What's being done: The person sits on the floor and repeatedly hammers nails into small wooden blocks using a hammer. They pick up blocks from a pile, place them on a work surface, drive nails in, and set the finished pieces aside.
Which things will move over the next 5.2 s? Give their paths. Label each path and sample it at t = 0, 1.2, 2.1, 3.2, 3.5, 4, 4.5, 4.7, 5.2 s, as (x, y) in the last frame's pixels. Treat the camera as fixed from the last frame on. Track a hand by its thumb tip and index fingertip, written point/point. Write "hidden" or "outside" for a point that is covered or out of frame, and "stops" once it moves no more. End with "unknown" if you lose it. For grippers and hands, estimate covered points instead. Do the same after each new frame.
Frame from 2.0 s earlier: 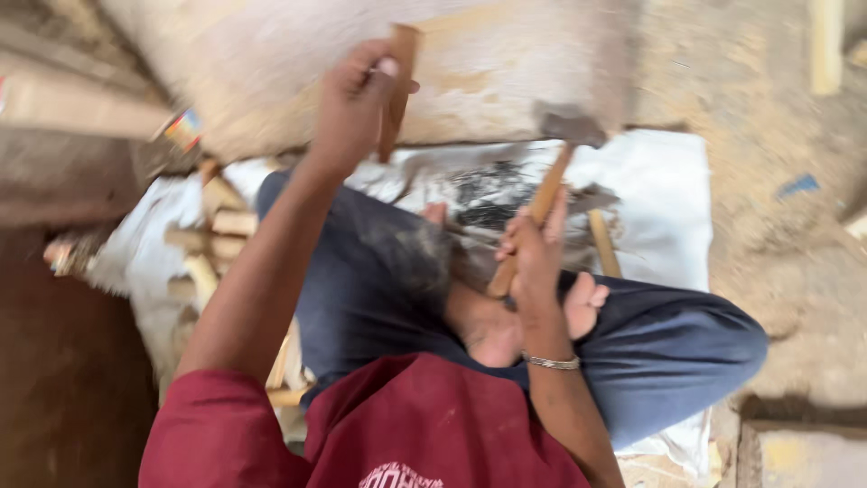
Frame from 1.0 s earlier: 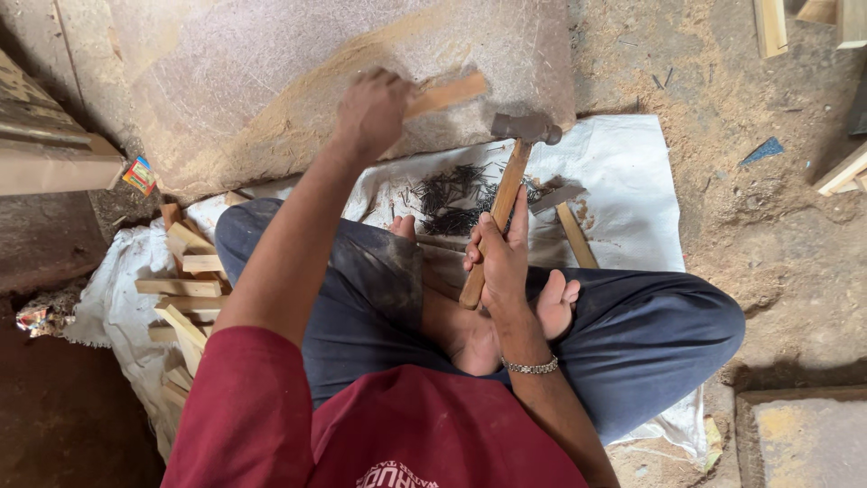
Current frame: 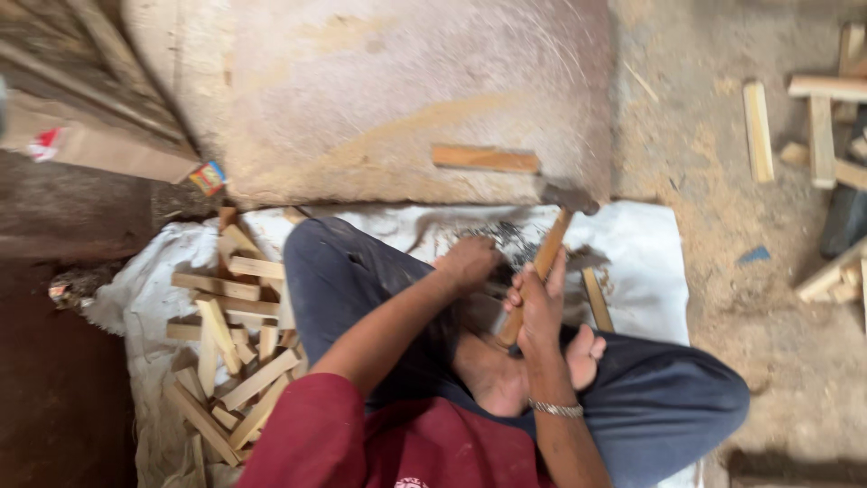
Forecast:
ball-peen hammer with wooden handle: (549, 253) (548, 257) (542, 254) (543, 256) (548, 249) (555, 204) (557, 202) (556, 220) (535, 256)
orange-brown wooden block: (485, 159) (485, 159) (485, 159) (465, 167) (469, 167) (472, 169) (475, 167) (475, 167) (463, 162)
small dark nail: hidden (486, 250) (531, 157) (522, 170) (520, 172) (522, 171) (514, 166) hidden hidden
left hand: (489, 273)/(496, 265) (490, 252)/(497, 240) (544, 157)/(554, 154) (513, 165)/(519, 160) (522, 171)/(526, 162) (526, 176)/(523, 132) (511, 172)/(514, 126) (511, 175)/(515, 135) (517, 172)/(530, 152)
right hand: (527, 268)/(562, 246) (526, 271)/(553, 247) (522, 270)/(555, 249) (521, 275)/(554, 256) (521, 275)/(561, 249) (532, 246)/(565, 208) (538, 241)/(569, 210) (529, 257)/(564, 226) (511, 271)/(547, 252)

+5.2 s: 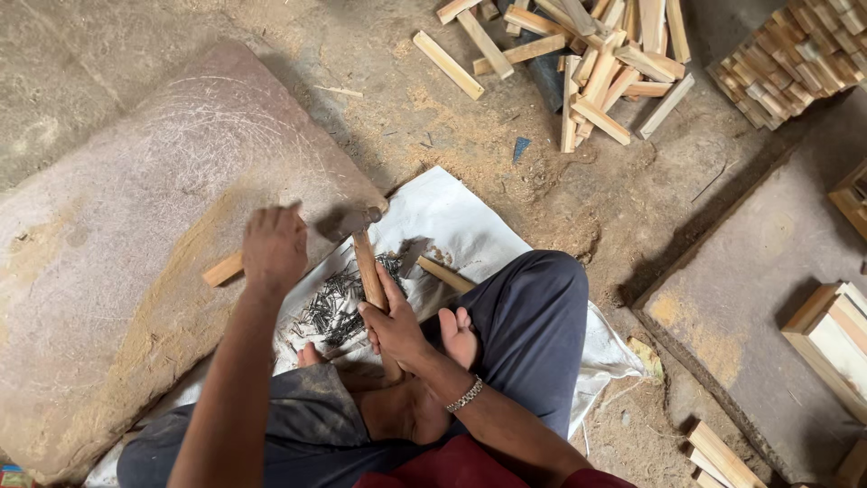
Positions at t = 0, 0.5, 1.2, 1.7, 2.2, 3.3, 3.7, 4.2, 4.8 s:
ball-peen hammer with wooden handle: (371, 278) (371, 279) (377, 274) (371, 258) (363, 256) (371, 274) (372, 273) (330, 232) (334, 237)
orange-brown wooden block: (247, 258) (258, 262) (268, 248) (268, 248) (268, 248) (252, 266) stops
small dark nail: hidden hidden hidden hidden (340, 289) (290, 228) (301, 229) (306, 219) (292, 225)
left hand: (304, 225)/(298, 203) (218, 277)/(220, 276) (341, 295)/(336, 283) (366, 310)/(366, 304) (345, 294)/(342, 286) (287, 230)/(288, 217) (298, 227)/(299, 213) (313, 222)/(265, 197) (297, 232)/(255, 199)
right hand: (361, 308)/(380, 264) (362, 307)/(382, 264) (369, 304)/(389, 259) (365, 285)/(377, 237) (360, 284)/(370, 233) (364, 306)/(383, 263) (363, 306)/(381, 261) (342, 277)/(338, 226) (350, 274)/(346, 228)

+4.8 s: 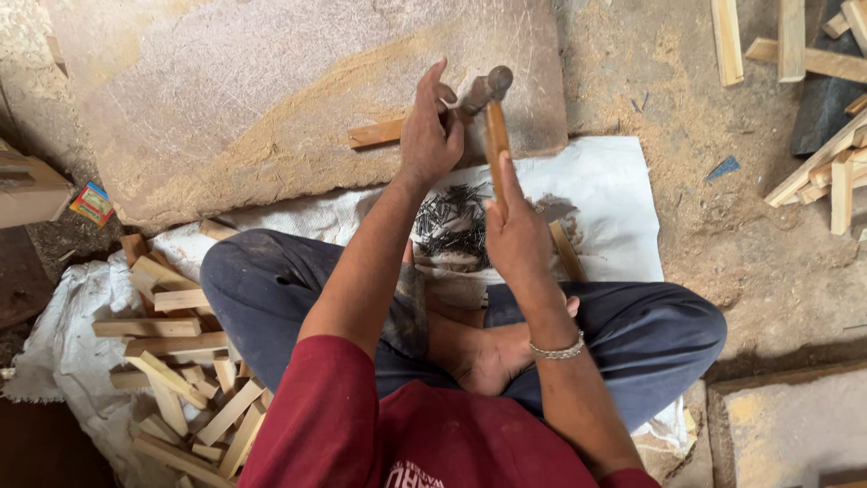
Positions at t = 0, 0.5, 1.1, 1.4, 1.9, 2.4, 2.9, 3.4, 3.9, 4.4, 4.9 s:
ball-peen hammer with wooden handle: (499, 153) (493, 219) (484, 203) (490, 230) (511, 202) (509, 206) (502, 212) stops
orange-brown wooden block: (404, 129) (399, 118) outside outside stops
pale wooden block: (146, 327) (146, 327) (146, 327) (146, 327) (146, 327) (139, 317) (68, 231) (407, 125) (407, 124) (406, 121) (391, 117)
left hand: (448, 119)/(439, 60) (442, 106)/(437, 62) (646, 19)/outside (654, 135)/(637, 123) (117, 324)/(118, 320) (192, 321)/(203, 305) outside (345, 156)/(361, 148) (379, 141)/(374, 132) (393, 131)/(391, 114) (401, 135)/(409, 116)
right hand: (490, 201)/(517, 152) (476, 240)/(508, 205) (464, 230)/(492, 197) (473, 242)/(506, 207) (493, 223)/(527, 187) (493, 228)/(527, 191) (484, 232)/(519, 193) (482, 239)/(514, 201) stops

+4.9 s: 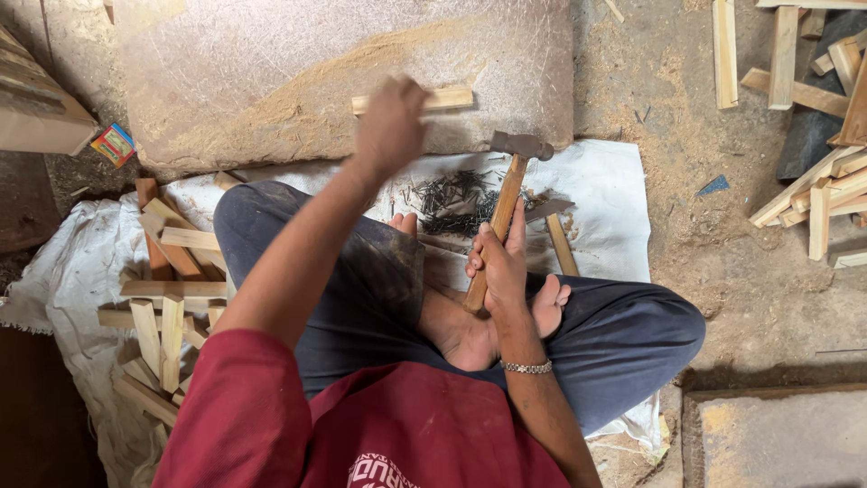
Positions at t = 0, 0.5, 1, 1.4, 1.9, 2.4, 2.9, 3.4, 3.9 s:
ball-peen hammer with wooden handle: (504, 206) (506, 205) (505, 161) (506, 201) (499, 202) (500, 204) (505, 176) (507, 139) (493, 144)
small dark nail: hidden hidden hidden (445, 162) (450, 97) (446, 98) (455, 99) (464, 100) (453, 98)
left hand: (418, 123)/(428, 106) (457, 226)/(458, 217) (469, 209)/(470, 204) (446, 167)/(449, 158) (448, 95)/(455, 88) (446, 94)/(453, 90) (460, 102)/(462, 79) (465, 105)/(451, 51) (452, 103)/(442, 46)
right hand: (484, 227)/(519, 198) (482, 225)/(521, 192) (485, 185)/(521, 145) (487, 222)/(520, 193) (479, 226)/(511, 198) (479, 227)/(513, 200) (483, 214)/(520, 171) (486, 185)/(519, 138) (476, 192)/(502, 151)

